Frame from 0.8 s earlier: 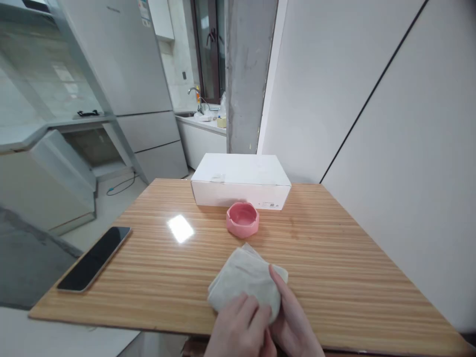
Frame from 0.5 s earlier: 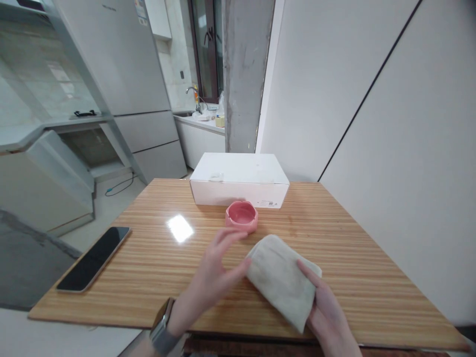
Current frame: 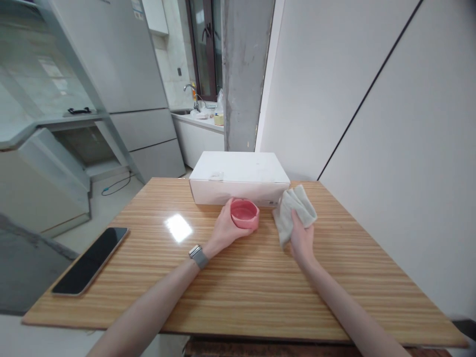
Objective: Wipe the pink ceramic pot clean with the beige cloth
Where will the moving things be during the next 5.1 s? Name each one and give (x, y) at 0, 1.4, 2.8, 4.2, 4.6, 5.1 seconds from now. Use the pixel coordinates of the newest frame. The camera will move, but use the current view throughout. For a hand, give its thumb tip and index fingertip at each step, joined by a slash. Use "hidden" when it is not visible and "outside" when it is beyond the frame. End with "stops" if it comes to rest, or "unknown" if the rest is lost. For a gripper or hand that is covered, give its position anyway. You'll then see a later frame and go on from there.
pink ceramic pot: (245, 215) (229, 213) hidden (246, 218) (241, 225) (248, 220)
beige cloth: (294, 211) (246, 213) (252, 217) (265, 217) (258, 220) (266, 223)
left hand: (253, 231)/(237, 198) (243, 220)/(227, 204) unknown
right hand: (291, 209)/(290, 206) (251, 235)/(240, 215) (245, 232)/(236, 219) (249, 225)/(242, 220) (244, 231)/(236, 228) (256, 224)/(251, 232)

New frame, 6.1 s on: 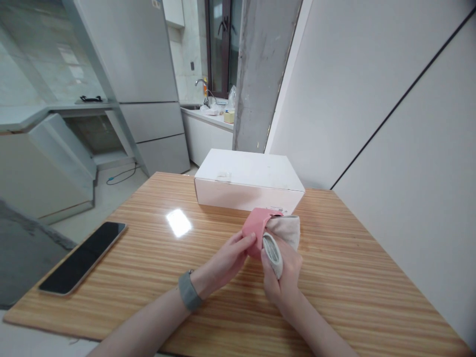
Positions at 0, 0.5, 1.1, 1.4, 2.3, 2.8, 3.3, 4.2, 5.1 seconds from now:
pink ceramic pot: (257, 230) (247, 235) (258, 228) (249, 238) (247, 237) (254, 232) (253, 234) hidden (255, 232)
beige cloth: (281, 239) (269, 242) (279, 239) (271, 237) (267, 237) (276, 239) (275, 234) (274, 236) (278, 233)
left hand: (256, 233)/(268, 231) (246, 222)/(257, 231) (259, 237)/(265, 229) (243, 223)/(258, 228) (241, 220)/(258, 226) (252, 229)/(263, 230) (248, 228)/(256, 226) unknown
right hand: (263, 252)/(253, 237) (253, 267)/(243, 246) (266, 239)/(263, 254) (258, 252)/(257, 262) (256, 251)/(253, 258) (262, 241)/(260, 255) (261, 245)/(256, 252) (257, 251)/(251, 247) (264, 245)/(258, 248)

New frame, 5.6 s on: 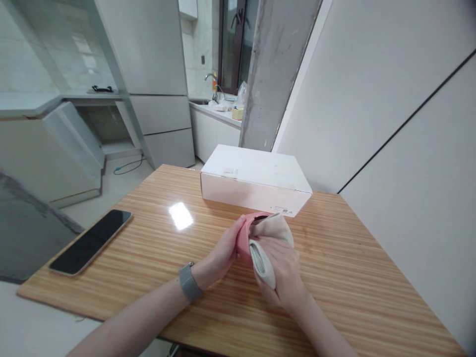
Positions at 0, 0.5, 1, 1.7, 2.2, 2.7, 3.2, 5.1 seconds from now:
pink ceramic pot: (246, 236) (261, 231) (250, 230) (248, 240) (261, 233) (256, 235) (257, 231) (254, 223)
beige cloth: (270, 239) (287, 237) (273, 237) (274, 243) (286, 247) (280, 240) (281, 241) (306, 232)
left hand: (246, 216)/(263, 219) (263, 239)/(272, 231) (245, 216)/(265, 222) (245, 215)/(262, 222) (259, 237)/(275, 236) (255, 226)/(270, 229) (256, 229)/(267, 235) (240, 211)/(252, 214)
right hand: (256, 269)/(245, 255) (273, 250)/(264, 249) (260, 267)/(248, 246) (266, 271)/(254, 260) (277, 262)/(264, 252) (272, 261)/(262, 254) (271, 259)/(262, 254) (316, 230)/(314, 225)

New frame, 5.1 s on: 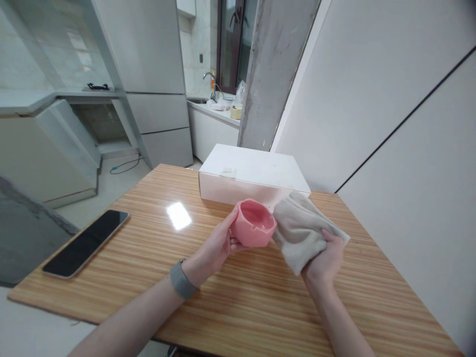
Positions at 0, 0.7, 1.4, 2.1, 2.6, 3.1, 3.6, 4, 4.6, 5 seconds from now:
pink ceramic pot: (253, 223) (265, 236) (264, 236) (264, 236) (258, 229) (260, 231) (254, 227) (259, 232) (253, 229) (263, 227)
beige cloth: (305, 231) (288, 229) (284, 232) (281, 234) (282, 234) (279, 238) (281, 231) (286, 235) (281, 231) (288, 226)
left hand: (239, 210)/(252, 214) (248, 222)/(264, 223) unknown
right hand: (315, 230)/(313, 224) (294, 220)/(280, 215) (284, 230)/(273, 223) (289, 223)/(271, 219) (285, 225)/(273, 218) (285, 224)/(276, 219) (283, 226)/(274, 216) (291, 223)/(276, 215) (282, 230)/(273, 218) (292, 222)/(282, 212)

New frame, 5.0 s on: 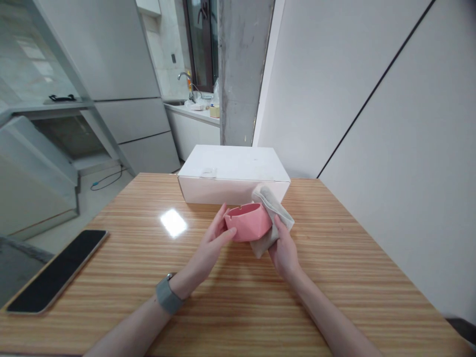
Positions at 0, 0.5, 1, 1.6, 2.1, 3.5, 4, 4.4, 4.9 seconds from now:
pink ceramic pot: (248, 222) (241, 228) (238, 227) (241, 224) (236, 226) (237, 228) (241, 233) (235, 229) (249, 221)
beige cloth: (271, 217) (269, 227) (265, 220) (264, 231) (263, 226) (263, 224) (265, 226) (260, 223) (273, 221)
left hand: (234, 224)/(226, 203) (236, 236)/(231, 206) (232, 223)/(228, 210) (227, 218)/(235, 208) (235, 226)/(226, 208) (234, 223)/(224, 205) (234, 223)/(233, 207) (236, 221)/(226, 207) (237, 224)/(235, 206)
right hand: (274, 213)/(265, 205) (270, 213)/(255, 210) (262, 224)/(257, 213) (267, 215)/(253, 211) (263, 220)/(255, 211) (260, 225)/(257, 217) (267, 216)/(252, 212) (256, 229)/(253, 219) (276, 211)/(266, 207)

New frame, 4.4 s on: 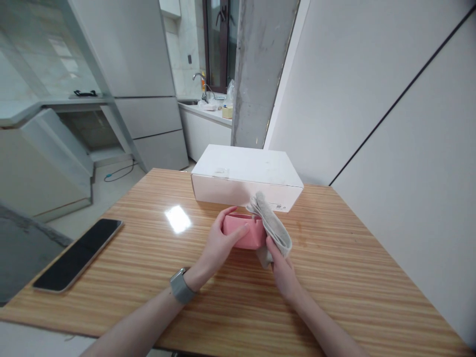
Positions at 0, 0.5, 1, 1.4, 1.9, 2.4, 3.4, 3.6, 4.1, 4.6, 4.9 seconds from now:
pink ceramic pot: (245, 231) (260, 224) (255, 222) (254, 224) (255, 229) (249, 229) stops
beige cloth: (271, 227) (284, 226) (282, 224) (278, 227) (282, 225) (275, 225) (277, 225) (276, 225) (281, 228) (278, 226) (278, 225)
left hand: (247, 223)/(237, 208) (248, 226)/(246, 208) (253, 231)/(242, 204) (240, 218)/(239, 201) (247, 227)/(242, 208) (251, 234)/(232, 203) (256, 236)/(238, 206) (257, 241)/(236, 203) (246, 229)/(239, 203) (254, 239)/(245, 209) (261, 246)/(243, 208)
right hand: (267, 233)/(264, 222) (288, 216)/(277, 211) (285, 219)/(275, 212) (281, 222)/(274, 215) (283, 223)/(272, 215) (272, 230)/(269, 220) (276, 226)/(268, 218) (273, 230)/(269, 221) (282, 221)/(272, 216) (277, 227)/(269, 217) (276, 227)/(270, 217)

